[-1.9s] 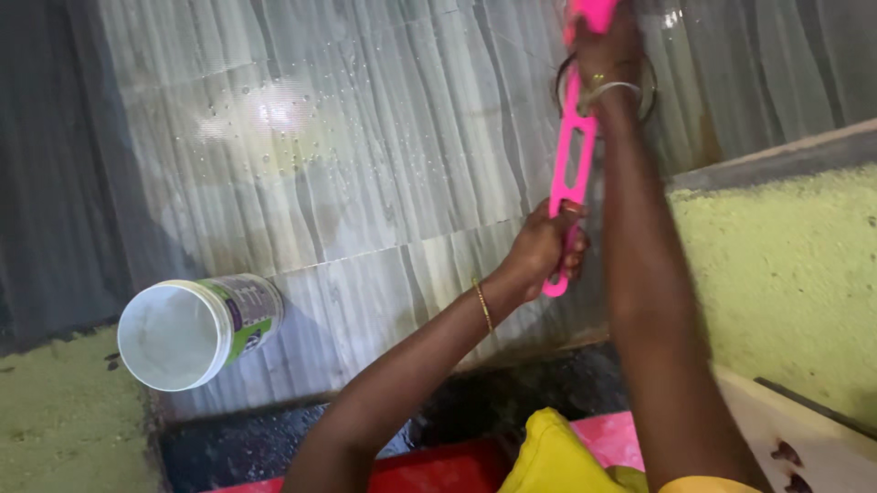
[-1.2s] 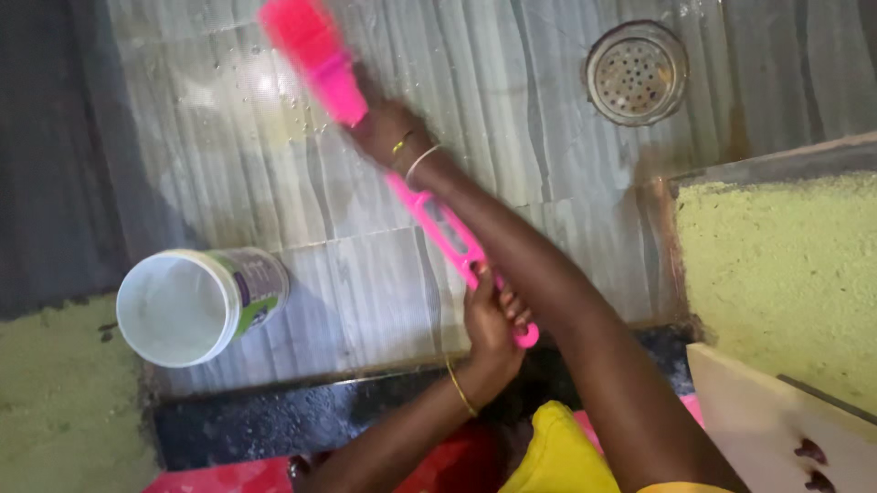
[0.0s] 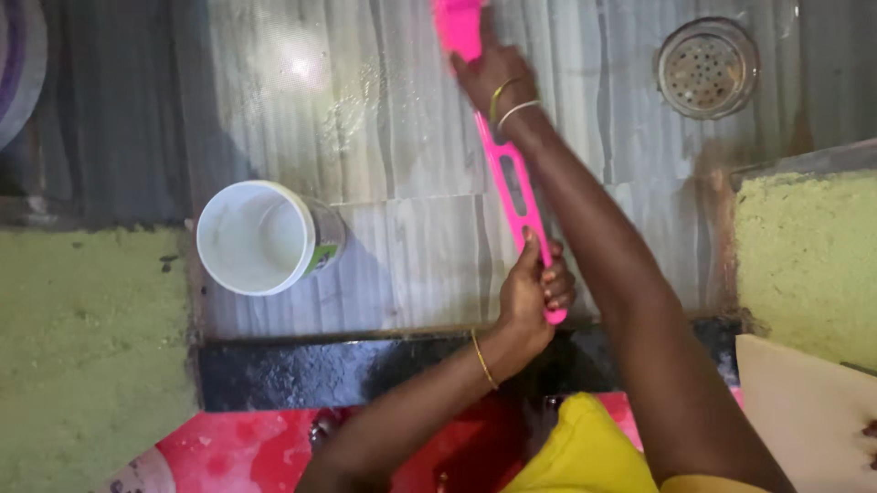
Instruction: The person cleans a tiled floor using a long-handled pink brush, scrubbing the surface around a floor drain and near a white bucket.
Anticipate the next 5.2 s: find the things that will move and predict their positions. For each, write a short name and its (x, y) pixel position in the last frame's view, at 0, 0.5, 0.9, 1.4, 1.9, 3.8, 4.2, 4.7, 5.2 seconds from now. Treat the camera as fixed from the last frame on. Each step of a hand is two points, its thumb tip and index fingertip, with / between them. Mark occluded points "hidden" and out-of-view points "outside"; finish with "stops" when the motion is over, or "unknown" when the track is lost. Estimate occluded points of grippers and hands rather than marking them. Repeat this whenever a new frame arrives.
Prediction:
long-handled pink scrub brush: (491, 134) (548, 158) (623, 166) (628, 168) (560, 165) (543, 111) (534, 94) (449, 103) (452, 151)
left hand: (524, 232)/(551, 258) (590, 264)/(615, 297) (626, 282)/(634, 325) (638, 276)/(646, 315) (617, 275)/(627, 312) (616, 231)/(623, 241) (564, 158)/(583, 165) (498, 174)/(510, 166) (510, 228)/(519, 228)
right hand: (450, 51)/(488, 1) (502, 85)/(529, 68) (587, 94)/(635, 41) (608, 76)/(646, 57) (525, 92)/(575, 32) (494, 32)/(515, 32) (495, 7)/(516, 29) (400, 25)/(434, 40) (417, 88)/(446, 35)

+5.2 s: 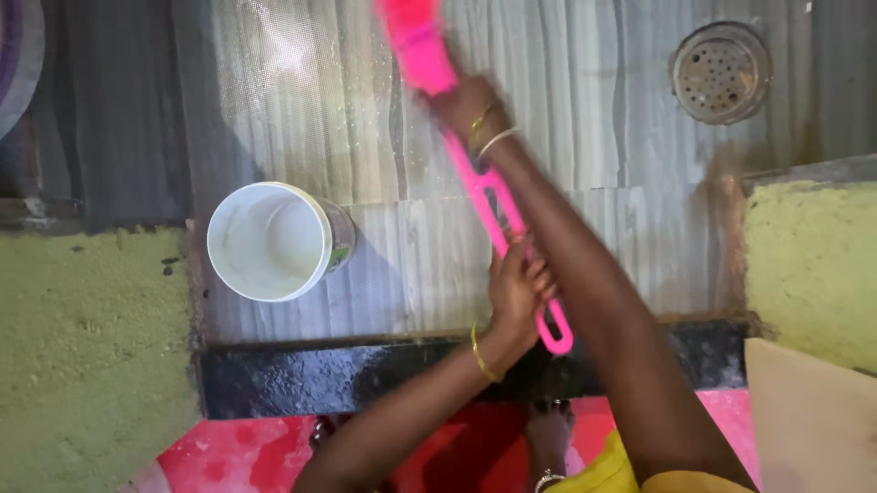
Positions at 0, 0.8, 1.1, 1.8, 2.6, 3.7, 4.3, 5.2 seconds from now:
long-handled pink scrub brush: (466, 162) (665, 174) (694, 186) (671, 184) (675, 176) (639, 188) (646, 128) (639, 111)
left hand: (524, 239)/(533, 239) (628, 257)/(635, 267) (672, 271)/(671, 263) (635, 269)/(640, 265) (662, 275)/(661, 251) (553, 223)/(534, 247) (592, 161)/(568, 182) (578, 150)/(557, 177)
right hand: (431, 99)/(459, 47) (685, 105)/(729, 87) (706, 109)/(759, 90) (699, 100)/(772, 73) (688, 96)/(738, 74) (623, 138)/(629, 166) (640, 84)/(642, 108) (634, 69)/(642, 88)

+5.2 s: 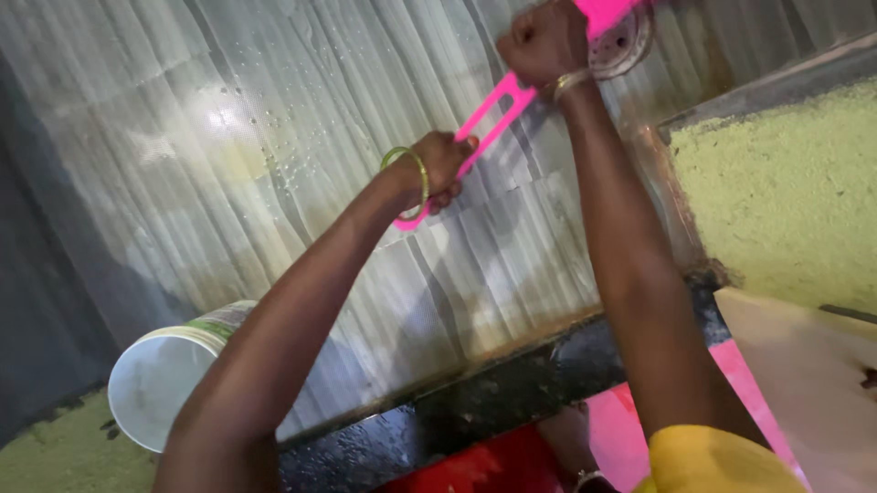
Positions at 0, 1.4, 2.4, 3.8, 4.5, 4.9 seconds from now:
long-handled pink scrub brush: (528, 82) (537, 67) (570, 124) (572, 121) (524, 63) (521, 91)
left hand: (477, 144)/(469, 176) (488, 119)/(475, 156) (485, 167)/(467, 203) (475, 163)/(457, 192) (480, 133)/(475, 167) (537, 198)/(540, 195)
right hand: (510, 39)/(527, 54) (515, 17)/(533, 30) (542, 93)/(558, 104) (535, 103)/(554, 110) (514, 21)/(527, 21) (467, 47)/(486, 43)

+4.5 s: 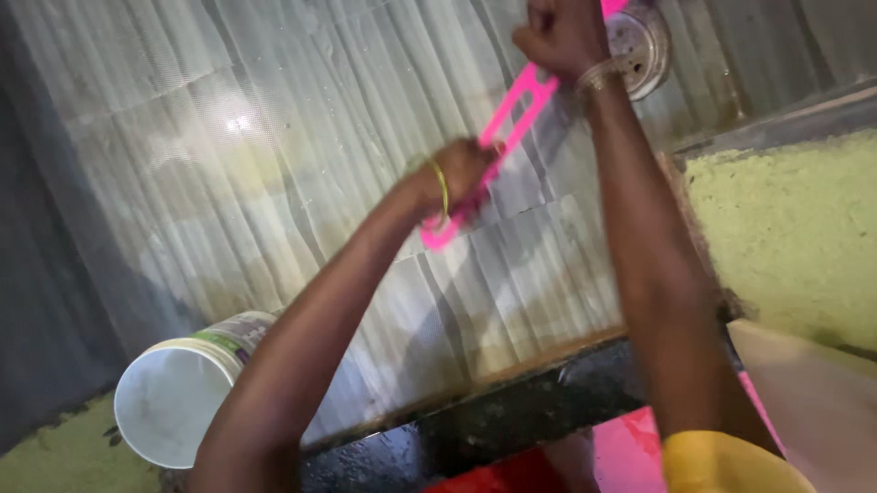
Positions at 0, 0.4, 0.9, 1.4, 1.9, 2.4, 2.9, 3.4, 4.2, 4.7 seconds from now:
long-handled pink scrub brush: (545, 75) (541, 103) (498, 142) (469, 201) (439, 220) (401, 246) (442, 224) (483, 252) (511, 260) (534, 202)
left hand: (499, 144)/(492, 176) (553, 210)/(555, 207) (564, 237)/(565, 233) (545, 296)/(551, 296) (533, 307)/(540, 311) (507, 308)/(515, 312) (510, 306)/(522, 314) (578, 338)/(591, 343) (548, 287)/(555, 285) (572, 246)/(577, 243)
right hand: (536, 33)/(549, 33) (489, 57)/(507, 54) (467, 80)/(480, 55) (431, 155)/(430, 116) (395, 183)/(387, 139) (343, 211)/(329, 164) (391, 176)/(390, 124) (424, 220)/(428, 171) (454, 220)/(449, 165) (489, 147)/(500, 89)

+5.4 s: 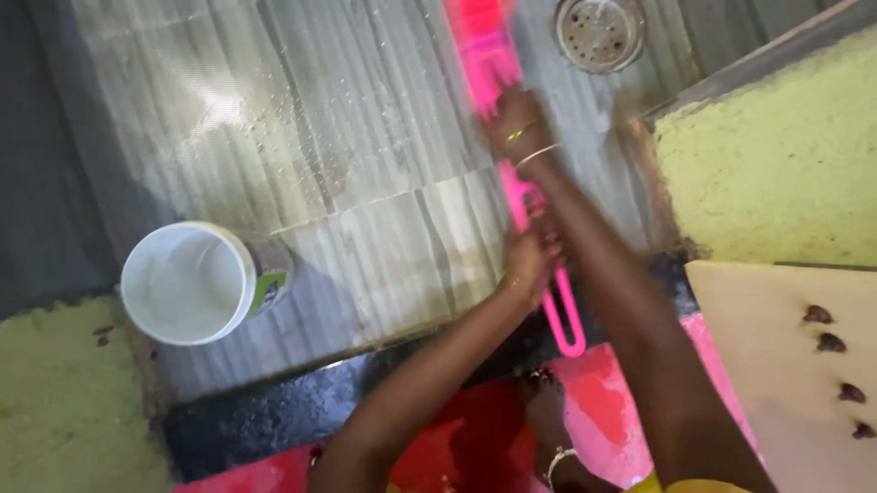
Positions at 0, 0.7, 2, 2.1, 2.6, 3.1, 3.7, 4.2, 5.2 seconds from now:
long-handled pink scrub brush: (510, 164) (557, 166) (495, 170) (546, 172) (551, 178) (567, 184) (460, 188) (574, 181) (583, 192)
left hand: (541, 208)/(546, 219) (568, 210)/(575, 208) (512, 213)/(526, 232) (557, 224)/(566, 226) (561, 236)/(567, 227) (565, 239)/(580, 233) (496, 236)/(503, 242) (582, 275)/(586, 270) (539, 264)/(550, 277)
right hand: (477, 114)/(490, 58) (528, 97)/(550, 47) (466, 109)/(481, 70) (509, 94)/(531, 56) (517, 93)/(542, 59) (556, 104)/(586, 66) (428, 122)/(439, 69) (562, 108)/(588, 70) (596, 124)/(634, 90)

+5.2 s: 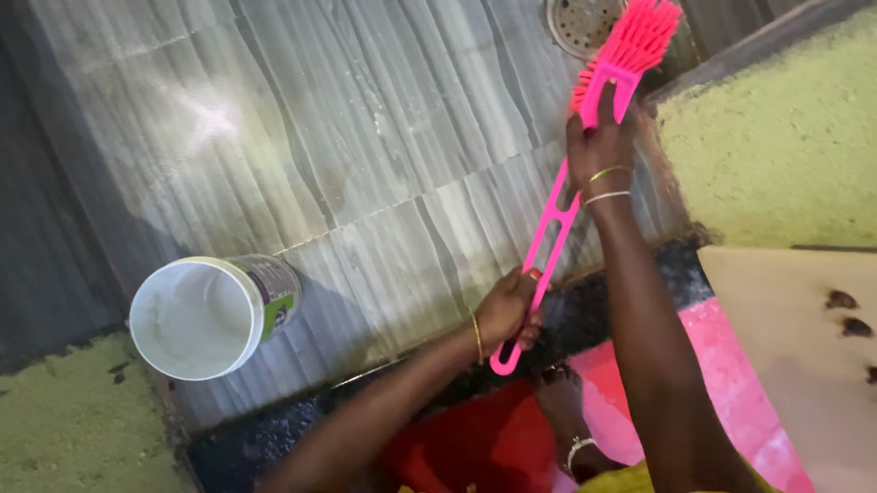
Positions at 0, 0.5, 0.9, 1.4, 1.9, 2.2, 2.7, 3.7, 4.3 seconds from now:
long-handled pink scrub brush: (569, 189) (544, 190) (537, 193) (472, 193) (421, 205) (479, 119) (496, 139) (427, 138) (398, 212)
left hand: (531, 266)/(543, 278) (485, 262)/(488, 290) (483, 263)/(483, 294) (508, 281)/(519, 291) (511, 275)/(516, 278) (543, 211)/(544, 212) (491, 173)/(470, 152) (428, 92)/(418, 105) (409, 170)/(399, 184)
right hand: (575, 118)/(610, 79) (559, 129)/(603, 96) (558, 128)/(603, 97) (443, 125)/(455, 69) (363, 166)/(347, 108) (424, 57)/outside (448, 110)/(436, 72) (426, 160)/(412, 116) (411, 234)/(402, 189)

